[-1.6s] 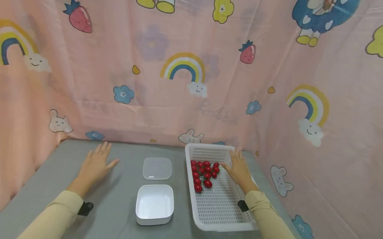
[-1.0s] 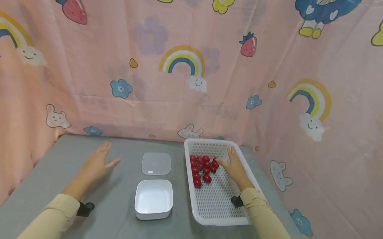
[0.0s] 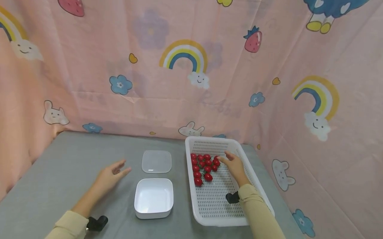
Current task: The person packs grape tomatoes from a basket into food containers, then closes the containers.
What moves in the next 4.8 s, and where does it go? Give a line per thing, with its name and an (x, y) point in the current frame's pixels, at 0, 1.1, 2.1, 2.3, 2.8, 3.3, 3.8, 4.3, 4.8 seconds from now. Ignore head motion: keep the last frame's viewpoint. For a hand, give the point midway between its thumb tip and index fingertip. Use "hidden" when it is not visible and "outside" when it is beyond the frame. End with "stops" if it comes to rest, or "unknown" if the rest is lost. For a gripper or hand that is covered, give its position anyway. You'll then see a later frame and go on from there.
red grape tomato: (216, 162) (216, 162) (216, 162) (216, 162) (216, 160) (209, 152) (197, 151) (186, 153) (173, 160)
left hand: (135, 163) (149, 176) stops
right hand: (227, 154) (225, 155) (222, 158) (221, 159) (221, 159) (217, 149) (205, 149) (193, 151) (180, 158)

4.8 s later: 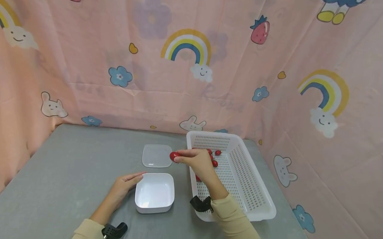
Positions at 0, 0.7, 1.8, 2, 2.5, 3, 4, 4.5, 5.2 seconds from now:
red grape tomato: (174, 156) (156, 172) (147, 181) (146, 182) (144, 185) stops
right hand: (182, 154) (163, 170) (152, 180) (152, 182) (150, 184) (151, 185) (194, 139) (215, 135) (223, 142)

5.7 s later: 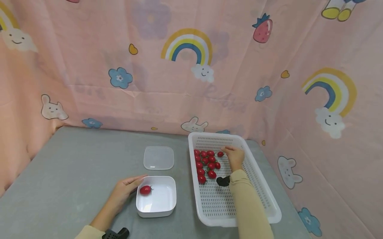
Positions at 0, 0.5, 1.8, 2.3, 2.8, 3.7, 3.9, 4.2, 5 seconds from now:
red grape tomato: (220, 154) (220, 154) (215, 142) (208, 137) (193, 142) (169, 159) (165, 163) (158, 167) (152, 179)
right hand: (229, 147) (228, 151) (222, 137) (216, 132) (200, 138) (176, 154) (171, 158) (164, 164) (156, 175)

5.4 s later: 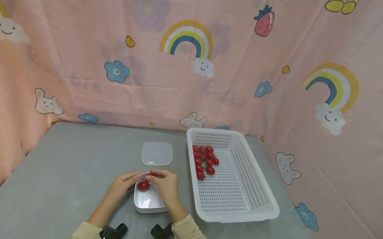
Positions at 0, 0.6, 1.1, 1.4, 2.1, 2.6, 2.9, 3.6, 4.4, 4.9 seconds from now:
red grape tomato: (149, 177) (148, 180) (148, 182) (146, 183) (145, 194) stops
right hand: (154, 174) (152, 177) (152, 179) (151, 181) (152, 180) (150, 167) (164, 154) (211, 140) (224, 153) (221, 158)

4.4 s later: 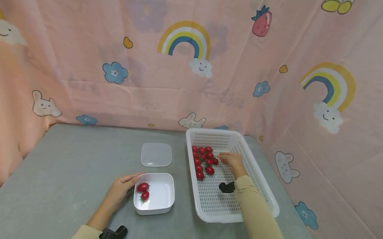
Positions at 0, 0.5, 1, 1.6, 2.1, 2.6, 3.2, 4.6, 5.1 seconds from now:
red grape tomato: (215, 161) (215, 161) (216, 161) (212, 150) (201, 146) (181, 151) (161, 164) (143, 188) (154, 202)
right hand: (223, 153) (221, 158) (222, 158) (219, 147) (208, 144) (189, 148) (168, 161) (148, 188) (149, 185)

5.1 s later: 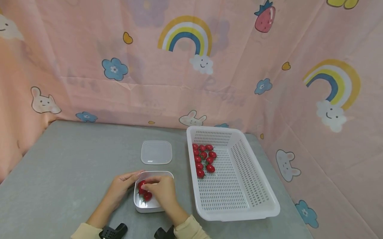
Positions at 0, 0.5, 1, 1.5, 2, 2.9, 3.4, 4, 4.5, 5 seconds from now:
red grape tomato: (209, 147) (209, 147) (209, 147) (209, 147) (209, 147) (209, 148) (209, 148) (207, 142) (203, 135) (189, 137)
right hand: (149, 183) (161, 154) (196, 135) (214, 134) (218, 139) (216, 145) (215, 146) (214, 141) (211, 133) (198, 135)

